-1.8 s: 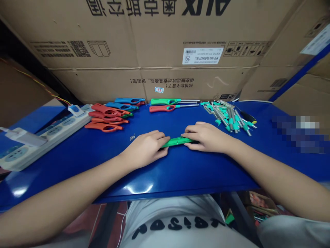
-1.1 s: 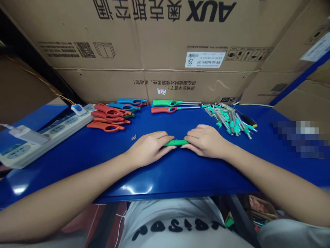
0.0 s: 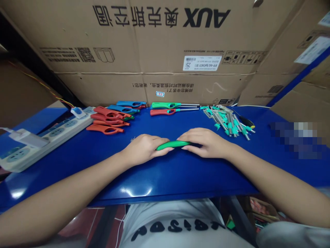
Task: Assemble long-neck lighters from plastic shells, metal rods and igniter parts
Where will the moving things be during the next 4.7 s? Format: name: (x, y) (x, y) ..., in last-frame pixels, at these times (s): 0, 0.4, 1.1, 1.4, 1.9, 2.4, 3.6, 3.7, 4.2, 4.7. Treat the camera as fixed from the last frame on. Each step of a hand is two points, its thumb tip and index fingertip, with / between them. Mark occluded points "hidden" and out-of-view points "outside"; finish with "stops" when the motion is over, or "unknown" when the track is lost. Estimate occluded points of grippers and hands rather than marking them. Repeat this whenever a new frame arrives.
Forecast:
green long-neck lighter: (179, 144) (177, 144) (177, 144) (175, 136) (174, 134) (177, 144) (184, 144) (184, 144) (185, 143) (192, 146)
black and yellow screwdriver: (244, 121) (244, 121) (244, 121) (244, 121) (244, 121) (244, 121) (244, 121) (246, 121) (248, 121) (218, 96)
left hand: (172, 150)/(171, 144) (173, 149)/(171, 146) (170, 149)/(168, 145) (164, 141)/(163, 138) (164, 140)/(162, 140) (173, 146)/(164, 158) (169, 150)/(170, 142) (167, 149)/(169, 142) (164, 150)/(165, 144) (170, 152)/(173, 145)
right hand: (185, 149)/(178, 144) (182, 147)/(178, 144) (183, 145)/(178, 142) (189, 138)/(186, 131) (193, 132)/(189, 131) (185, 144)/(183, 143) (195, 142)/(201, 141) (208, 117)/(210, 120) (240, 118)/(249, 119) (200, 115)/(201, 113)

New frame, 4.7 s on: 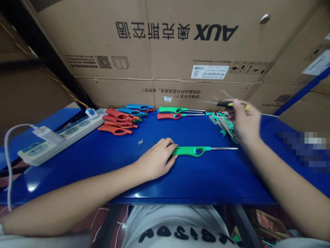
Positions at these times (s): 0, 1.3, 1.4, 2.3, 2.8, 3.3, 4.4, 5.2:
black and yellow screwdriver: (225, 104) (173, 124) (180, 121) (199, 121) (198, 122) (193, 128) (189, 130) (190, 130)
small metal screw: hidden (149, 129) (155, 129) (175, 142) (176, 144) (181, 155) (178, 150) (177, 149)
left hand: (177, 155)/(180, 149) (179, 158)/(183, 150) (181, 158)/(183, 146) (179, 146)/(180, 145) (178, 147)/(180, 146) (185, 158)/(182, 160) (183, 156)/(180, 147) (177, 157)/(180, 150)
right hand: (207, 121)/(207, 119) (182, 117)/(177, 121) (189, 111)/(185, 118) (204, 104)/(200, 116) (202, 104)/(199, 118) (187, 122)/(190, 109) (180, 136)/(184, 114) (180, 137)/(185, 113)

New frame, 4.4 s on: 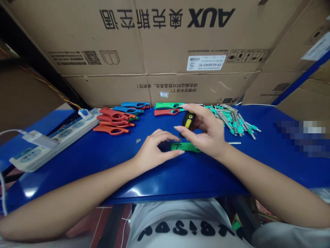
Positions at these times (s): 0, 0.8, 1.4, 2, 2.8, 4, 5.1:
green long-neck lighter: (194, 147) (193, 148) (187, 148) (186, 149) (193, 149) stops
black and yellow screwdriver: (186, 125) (185, 125) (180, 122) (179, 124) (182, 126) (186, 127) (181, 128)
left hand: (182, 152)/(179, 142) (177, 153)/(179, 146) (178, 154)/(177, 148) (180, 154)/(177, 150) stops
right hand: (178, 132)/(180, 108) (178, 133)/(181, 107) (178, 130)/(175, 104) (178, 132)/(172, 106) (176, 135)/(173, 114) (177, 133)/(173, 115) (188, 122)/(172, 110)

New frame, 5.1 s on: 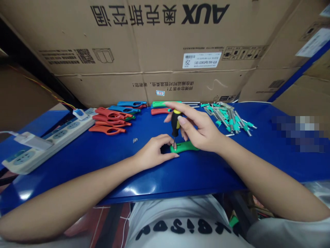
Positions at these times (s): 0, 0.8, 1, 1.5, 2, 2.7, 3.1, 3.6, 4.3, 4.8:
black and yellow screwdriver: (175, 126) (177, 124) (178, 127) (181, 126) (184, 126) (178, 124) (177, 124) (177, 125) (181, 125) (176, 126)
right hand: (182, 120)/(166, 108) (184, 115)/(167, 104) (178, 121)/(171, 112) (175, 125)/(172, 115) (176, 124)/(174, 111) (181, 115)/(171, 103) (182, 114)/(169, 104) (180, 114)/(169, 106) (182, 112)/(175, 105) (180, 119)/(165, 106)

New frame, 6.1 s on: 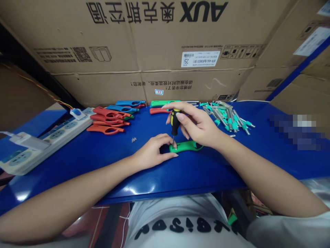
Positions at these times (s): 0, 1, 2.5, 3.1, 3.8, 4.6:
black and yellow screwdriver: (175, 125) (182, 127) (176, 125) (178, 127) (175, 128) (174, 130)
right hand: (179, 115)/(165, 109) (172, 129)/(170, 117) (180, 112)/(166, 106) (173, 124)/(170, 117) (169, 129)/(164, 119) (168, 134)/(163, 120)

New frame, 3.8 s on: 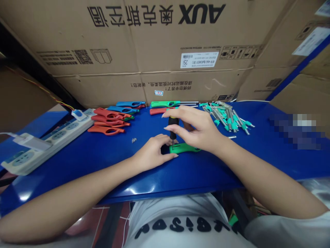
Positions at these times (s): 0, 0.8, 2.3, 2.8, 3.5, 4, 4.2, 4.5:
green long-neck lighter: (192, 148) (187, 148) (185, 119) (174, 106) stops
black and yellow screwdriver: (173, 128) (173, 130) hidden (245, 113) stops
left hand: (177, 155)/(174, 148) (177, 155)/(175, 148) (168, 122)/(172, 120) (161, 111)/(163, 108) stops

